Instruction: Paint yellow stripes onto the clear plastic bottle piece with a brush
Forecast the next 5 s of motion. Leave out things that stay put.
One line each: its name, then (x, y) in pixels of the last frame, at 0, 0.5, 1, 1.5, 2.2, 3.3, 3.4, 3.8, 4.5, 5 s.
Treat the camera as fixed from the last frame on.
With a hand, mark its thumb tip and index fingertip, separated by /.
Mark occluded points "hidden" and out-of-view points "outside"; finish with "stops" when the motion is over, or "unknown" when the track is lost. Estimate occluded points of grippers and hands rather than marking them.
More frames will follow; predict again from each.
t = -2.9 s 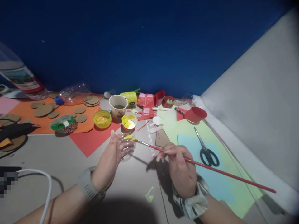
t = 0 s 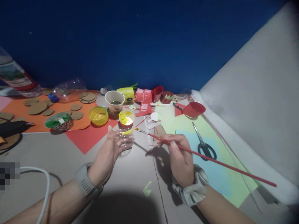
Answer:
long red paintbrush: (198, 154) (171, 158) (159, 163) (194, 168) (209, 160) (208, 145) (210, 149) (208, 153) (206, 151) (205, 151)
clear plastic bottle piece with yellow stripes: (124, 142) (123, 142) (130, 147) (130, 147) (132, 149) stops
left hand: (113, 124)/(129, 131) (108, 123)/(126, 130) (120, 141)/(131, 135) (139, 155)/(135, 138) (140, 156)/(136, 140) (134, 147)/(138, 142) stops
right hand: (171, 142)/(166, 141) (157, 174)/(147, 165) (149, 183)/(142, 172) (230, 183)/(192, 171) (206, 154)/(186, 156) (200, 141)/(185, 145) (200, 141)/(185, 147) (194, 144)/(186, 149) (195, 141)/(186, 149) (194, 140)/(185, 150)

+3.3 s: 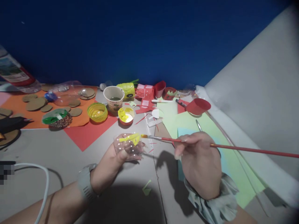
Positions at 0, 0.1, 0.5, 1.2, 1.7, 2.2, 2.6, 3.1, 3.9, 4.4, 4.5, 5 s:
long red paintbrush: (215, 146) (217, 150) (214, 155) (212, 152) (211, 152) (211, 150) (210, 150) (211, 148) (152, 91) (157, 91) (152, 91) (159, 90)
clear plastic bottle piece with yellow stripes: (129, 146) (130, 148) (130, 147) (129, 147) (130, 147) (130, 147) (130, 147) (131, 147) (129, 141) (128, 139) stops
left hand: (132, 146)/(138, 140) (134, 148)/(139, 142) (132, 146)/(138, 141) (134, 147)/(138, 141) (134, 146)/(137, 140) (133, 147)/(138, 141) (132, 144)/(137, 141) (132, 147)/(137, 141) (139, 149)/(130, 132) (138, 145)/(129, 131) (137, 145)/(129, 131) (136, 142)/(128, 131)
right hand: (205, 140)/(188, 145) (206, 141)/(188, 146) (198, 143)/(189, 149) (199, 141)/(189, 149) (198, 140)/(188, 150) (200, 139)/(191, 148) (198, 139)/(190, 147) (199, 136)/(191, 144) (133, 99)/(135, 111) stops

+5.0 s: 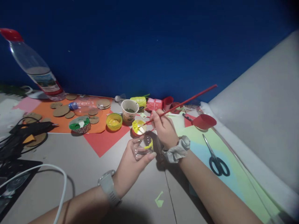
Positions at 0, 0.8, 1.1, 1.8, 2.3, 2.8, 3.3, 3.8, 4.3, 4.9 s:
long red paintbrush: (175, 108) (223, 148) (231, 154) (249, 169) (248, 166) (249, 167) (247, 169) (245, 172) (246, 172) (243, 174)
clear plastic bottle piece with yellow stripes: (144, 147) (165, 184) (156, 163) (155, 159) (156, 160) (157, 160) (158, 163) stops
left hand: (154, 151)/(143, 140) (178, 216)/(165, 168) (166, 170)/(157, 157) (161, 160)/(158, 158) (165, 164)/(162, 160) (165, 164)/(163, 163) (167, 170)/(164, 161) (168, 173)/(161, 162) (172, 177)/(161, 164) (172, 176)/(161, 164)
right hand: (153, 113)/(152, 123) (201, 134)/(190, 136) (218, 142)/(210, 144) (237, 157)/(224, 165) (230, 153)/(216, 161) (225, 152)/(213, 158) (229, 156)/(214, 161) (236, 161)/(222, 168) (231, 160)/(221, 168) (232, 163)/(218, 168)

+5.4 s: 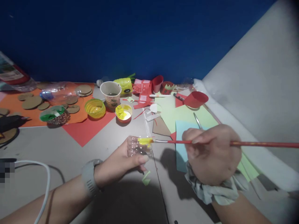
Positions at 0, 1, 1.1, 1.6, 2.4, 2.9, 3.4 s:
long red paintbrush: (226, 144) (230, 136) (228, 140) (226, 137) (221, 130) stops
left hand: (149, 156)/(144, 146) (147, 154)/(147, 146) (146, 154)/(147, 146) (146, 153)/(150, 146) (143, 152)/(150, 145) (142, 153)/(151, 144) (139, 152)/(149, 143)
right hand: (216, 133)/(202, 145) (219, 122)/(205, 141) (220, 124)/(204, 140) (215, 122)/(204, 136) (212, 118)/(204, 132) (212, 118)/(202, 131) (209, 118)/(203, 132)

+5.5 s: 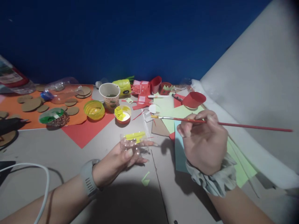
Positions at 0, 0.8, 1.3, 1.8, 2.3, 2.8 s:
long red paintbrush: (218, 123) (214, 129) (212, 140) (211, 138) (214, 136) (214, 138)
left hand: (134, 148)/(152, 142) (131, 144)/(143, 142) (136, 141)/(142, 139) (139, 140)/(140, 136) (135, 140)/(142, 140) (135, 140)/(143, 140)
right hand: (206, 115)/(202, 119) (200, 118)/(191, 123) (190, 129)/(187, 136) (189, 126)/(186, 134) (192, 123)/(188, 132) (191, 124)/(189, 132)

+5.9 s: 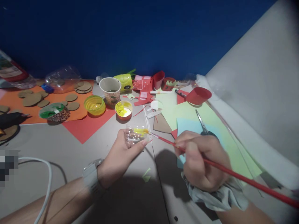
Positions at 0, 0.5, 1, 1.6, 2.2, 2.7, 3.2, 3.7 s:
long red paintbrush: (216, 165) (215, 156) (217, 148) (219, 139) (223, 134) (222, 129) (212, 98) (156, 88)
clear plastic bottle piece with yellow stripes: (138, 136) (136, 135) (135, 134) (136, 134) (136, 133) (136, 134) (139, 144) (130, 131)
left hand: (147, 137)/(138, 133) (145, 136)/(139, 133) (142, 134)/(140, 131) (139, 134)/(142, 134) (137, 133)/(144, 137) (138, 135)/(144, 138) (147, 153)/(138, 129) (138, 139)/(130, 122)
right hand: (180, 150)/(180, 153) (184, 141)/(181, 144) unknown

